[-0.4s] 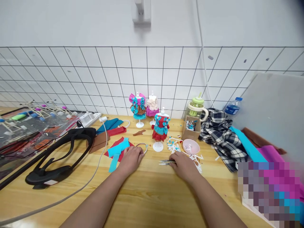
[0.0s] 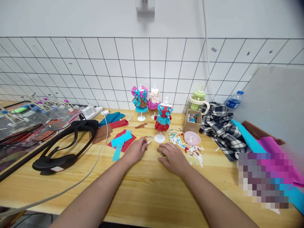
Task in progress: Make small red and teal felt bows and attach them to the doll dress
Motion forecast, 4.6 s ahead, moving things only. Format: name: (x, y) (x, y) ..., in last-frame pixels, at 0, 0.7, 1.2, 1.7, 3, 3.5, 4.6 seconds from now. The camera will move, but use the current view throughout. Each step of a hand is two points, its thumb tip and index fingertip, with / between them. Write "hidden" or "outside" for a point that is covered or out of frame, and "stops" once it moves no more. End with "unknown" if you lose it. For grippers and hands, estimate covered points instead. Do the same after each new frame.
small black thread snips: (163, 155) (167, 154) (170, 147) (171, 150) (162, 156) hidden hidden
long teal felt strip: (118, 150) (122, 142) (135, 142) (154, 155) (154, 152) (155, 154) (156, 156)
left hand: (146, 143)/(146, 145) (126, 143)/(121, 142) (138, 135)/(137, 137) (157, 148)/(155, 149) (159, 154)/(158, 142) (160, 158)/(159, 144) (161, 160)/(160, 146)
right hand: (161, 158)/(158, 151) (172, 155)/(167, 152) (171, 149)/(169, 150) (162, 152)/(164, 153) (164, 151)/(162, 162) (160, 156)/(161, 164) (159, 156)/(158, 163)

